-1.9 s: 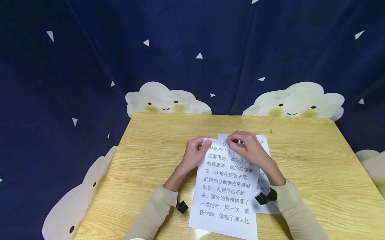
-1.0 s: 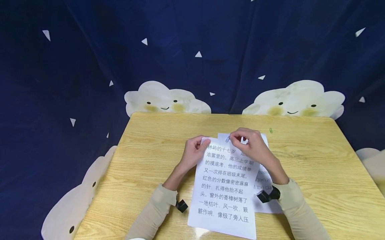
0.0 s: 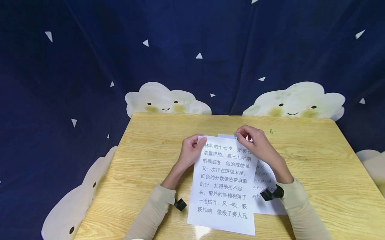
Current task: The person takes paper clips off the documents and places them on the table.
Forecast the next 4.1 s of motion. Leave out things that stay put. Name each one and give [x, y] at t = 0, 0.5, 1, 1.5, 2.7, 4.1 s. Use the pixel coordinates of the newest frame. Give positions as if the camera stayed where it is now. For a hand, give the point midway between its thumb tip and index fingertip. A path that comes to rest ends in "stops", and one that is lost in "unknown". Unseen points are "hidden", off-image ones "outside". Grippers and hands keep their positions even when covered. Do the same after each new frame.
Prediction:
document with Chinese text: [223, 183] [222, 182] [222, 181] [221, 180] [217, 175] [203, 168]
blue paper clip: [235, 137] [235, 136] [238, 135] [244, 134] [263, 127] [277, 136]
left hand: [209, 139] [208, 139] [207, 138] [206, 138] [200, 135] [186, 132]
right hand: [238, 135] [239, 136] [242, 135] [247, 133] [267, 127] [281, 134]

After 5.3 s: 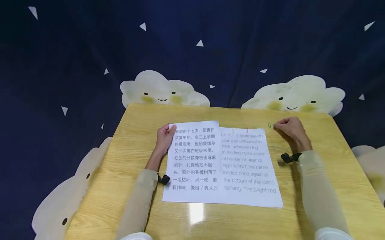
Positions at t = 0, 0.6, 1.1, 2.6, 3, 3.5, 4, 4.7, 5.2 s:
document with Chinese text: [194, 161] [193, 159] [188, 158] [182, 154] stops
left hand: [179, 127] [178, 126] [172, 126] [166, 116] [184, 116] [216, 125] [224, 129] [222, 132] [221, 133]

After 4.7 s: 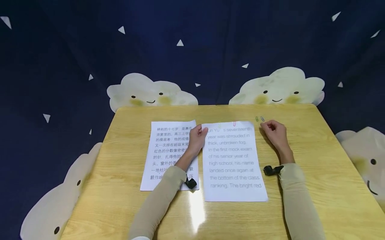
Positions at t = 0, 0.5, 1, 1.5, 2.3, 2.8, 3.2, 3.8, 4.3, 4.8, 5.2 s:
document with English text: [232, 159] [231, 160] [229, 162] [228, 163] [227, 166] [232, 164] stops
right hand: [264, 125] [255, 120] [238, 125] [237, 126] [239, 128] [240, 124] [239, 126] [240, 123] stops

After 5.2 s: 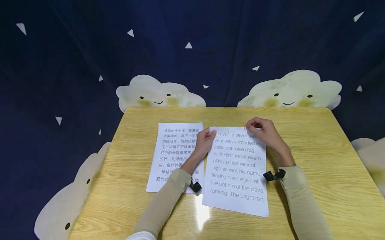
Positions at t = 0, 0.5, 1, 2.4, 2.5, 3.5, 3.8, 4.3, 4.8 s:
red paper clip: [245, 129] [245, 129] [245, 129] [258, 124] [260, 124] [269, 131] stops
right hand: [248, 126] [247, 127] [248, 127] [260, 124] [262, 123] [272, 129] stops

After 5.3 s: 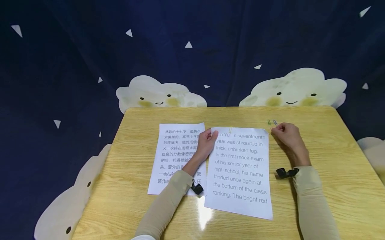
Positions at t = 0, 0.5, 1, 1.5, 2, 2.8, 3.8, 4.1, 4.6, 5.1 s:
right hand: [275, 131] [275, 131] [276, 128] [271, 123] [262, 123] [247, 131] [239, 131] stops

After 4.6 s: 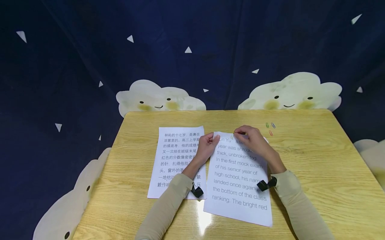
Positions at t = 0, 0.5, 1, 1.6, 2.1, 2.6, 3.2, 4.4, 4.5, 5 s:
yellow paper clip: [232, 136] [232, 136] [232, 136] [232, 137] [233, 136] [233, 136] [233, 136] [234, 136] [234, 136] [240, 130]
right hand: [235, 134] [235, 134] [235, 134] [236, 134] [236, 134] [236, 134] [236, 134] [236, 134] [236, 134] [242, 130]

